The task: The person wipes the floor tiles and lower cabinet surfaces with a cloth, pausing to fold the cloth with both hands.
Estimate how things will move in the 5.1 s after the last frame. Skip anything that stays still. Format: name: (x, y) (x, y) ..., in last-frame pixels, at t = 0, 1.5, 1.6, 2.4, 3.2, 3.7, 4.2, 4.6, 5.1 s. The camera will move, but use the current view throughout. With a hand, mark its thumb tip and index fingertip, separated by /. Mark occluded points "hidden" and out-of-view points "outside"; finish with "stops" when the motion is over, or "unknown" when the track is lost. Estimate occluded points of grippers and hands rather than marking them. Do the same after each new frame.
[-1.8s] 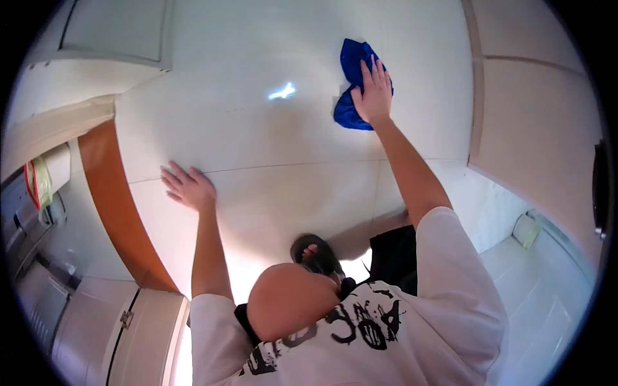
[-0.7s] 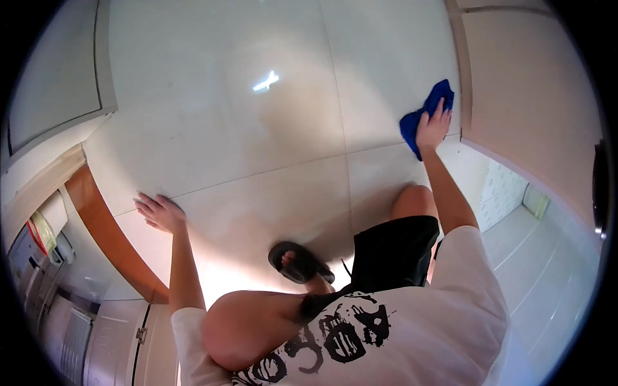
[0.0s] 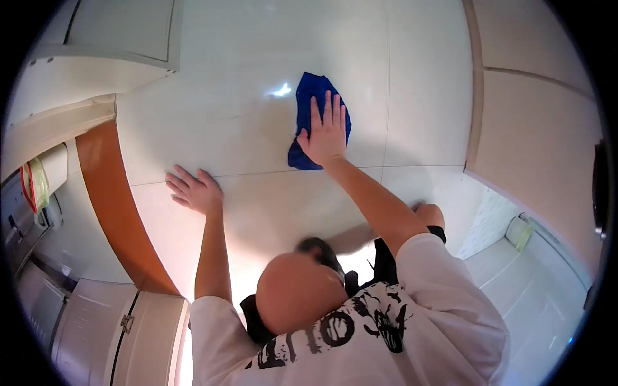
blue cleaning cloth: (318, 121) (223, 133) (217, 134) (295, 78) (221, 117) (306, 87) (198, 145) (199, 144) (211, 156)
right hand: (305, 130)/(315, 97) (212, 167)/(215, 114) (208, 168)/(212, 115) (294, 111)/(285, 53) (238, 145)/(206, 99) (312, 124)/(290, 68) (198, 178)/(182, 129) (202, 174)/(186, 129) (207, 179)/(198, 135)

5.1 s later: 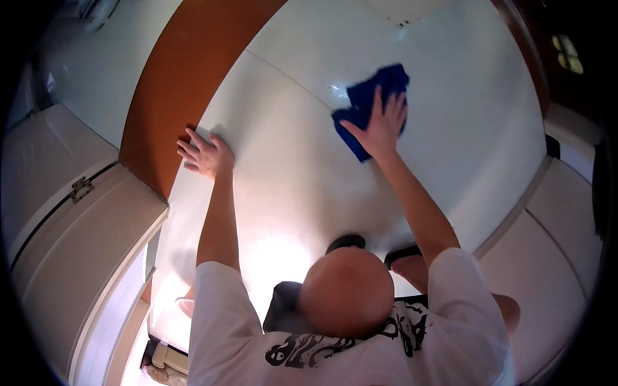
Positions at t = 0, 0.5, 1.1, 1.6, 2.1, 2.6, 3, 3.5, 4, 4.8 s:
blue cleaning cloth: (372, 110) (373, 105) (337, 75) (319, 67) (316, 67) (373, 106) (349, 55) (275, 59) (303, 130) (283, 141)
right hand: (343, 122)/(380, 86) (349, 123)/(382, 90) (315, 96)/(351, 59) (291, 76)/(333, 42) (284, 70)/(332, 41) (347, 123)/(392, 96) (324, 73)/(351, 22) (267, 80)/(259, 52) (305, 140)/(295, 128) (283, 148)/(273, 142)

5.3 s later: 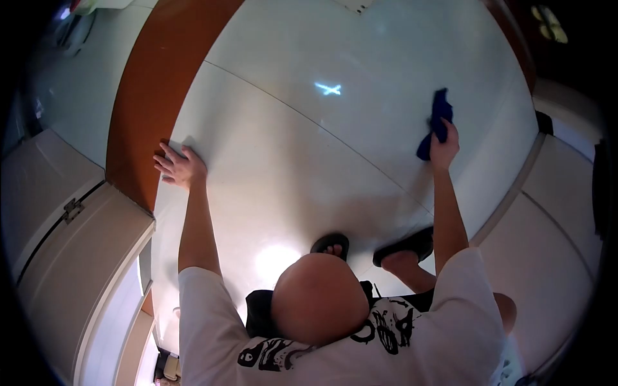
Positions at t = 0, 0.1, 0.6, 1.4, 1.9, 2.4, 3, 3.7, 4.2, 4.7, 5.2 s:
blue cleaning cloth: (436, 125) (438, 130) (303, 126) (408, 158) (388, 165) (397, 172) (388, 166) (291, 118) (454, 160) (352, 65) (422, 97)
right hand: (432, 129)/(439, 114) (433, 135)/(444, 120) (299, 147)/(296, 122) (393, 167)/(410, 150) (374, 179)/(392, 157) (376, 176)/(400, 164) (375, 183)/(394, 162) (282, 143)/(285, 117) (450, 162)/(465, 152) (341, 74)/(344, 50) (418, 108)/(426, 88)

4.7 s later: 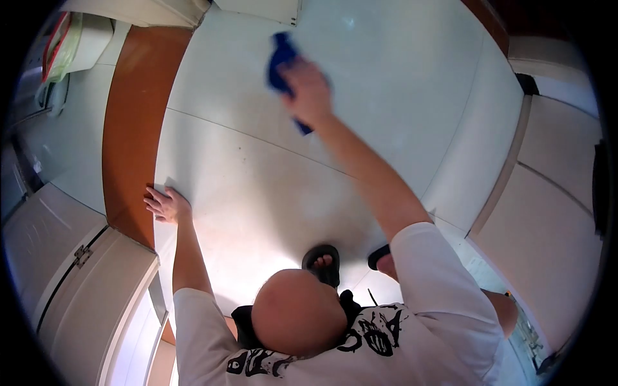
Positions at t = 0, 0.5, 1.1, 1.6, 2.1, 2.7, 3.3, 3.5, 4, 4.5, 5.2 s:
blue cleaning cloth: (294, 81) (377, 93) (306, 60) (292, 65) (249, 41) (223, 33) (218, 80) (260, 70) (251, 68) (234, 68) (260, 112)
right hand: (286, 93)/(281, 69) (376, 105)/(378, 82) (296, 71)/(298, 48) (280, 73)/(283, 47) (238, 48)/(234, 25) (212, 39)/(205, 17) (226, 92)/(210, 75) (265, 86)/(251, 64) (257, 85)/(242, 59) (243, 77)/(218, 61) (277, 127)/(248, 117)

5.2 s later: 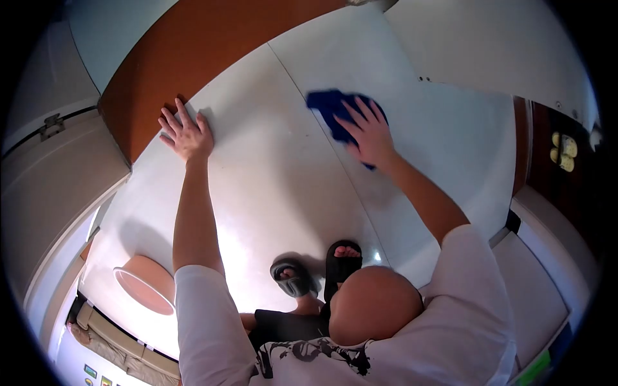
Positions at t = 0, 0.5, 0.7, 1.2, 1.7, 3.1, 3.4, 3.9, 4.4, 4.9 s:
blue cleaning cloth: (348, 121) (395, 152) (409, 148) (410, 148) (383, 56) (165, 72) (169, 72) outside (138, 98) outside
left hand: (197, 113)/(177, 99) (199, 115)/(173, 109) (233, 138)/(200, 128) (242, 143)/(183, 136) (205, 144)/(177, 138) (181, 147)/(155, 150) stops
right hand: (350, 142)/(337, 117) (383, 168)/(393, 139) (394, 158)/(414, 136) (392, 155)/(411, 132) (370, 63)/(381, 36) (157, 87)/(149, 65) (168, 80)/(156, 60) outside (135, 110)/(124, 96) outside

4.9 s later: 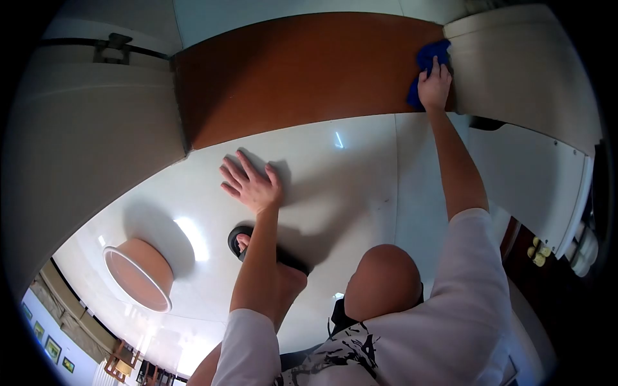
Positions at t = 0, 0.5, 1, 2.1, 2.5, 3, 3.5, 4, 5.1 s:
blue cleaning cloth: (430, 71) (408, 34) (424, 50) (414, 26) (335, 28) (205, 97) (274, 127) (358, 139) (348, 213)
right hand: (421, 69)/(433, 55) (400, 27)/(406, 11) (417, 50)/(429, 36) (403, 18)/(420, 12) (317, 19)/outside (205, 110)/(188, 101) (291, 140)/(262, 144) (370, 153)/(350, 144) (341, 227)/(341, 214)

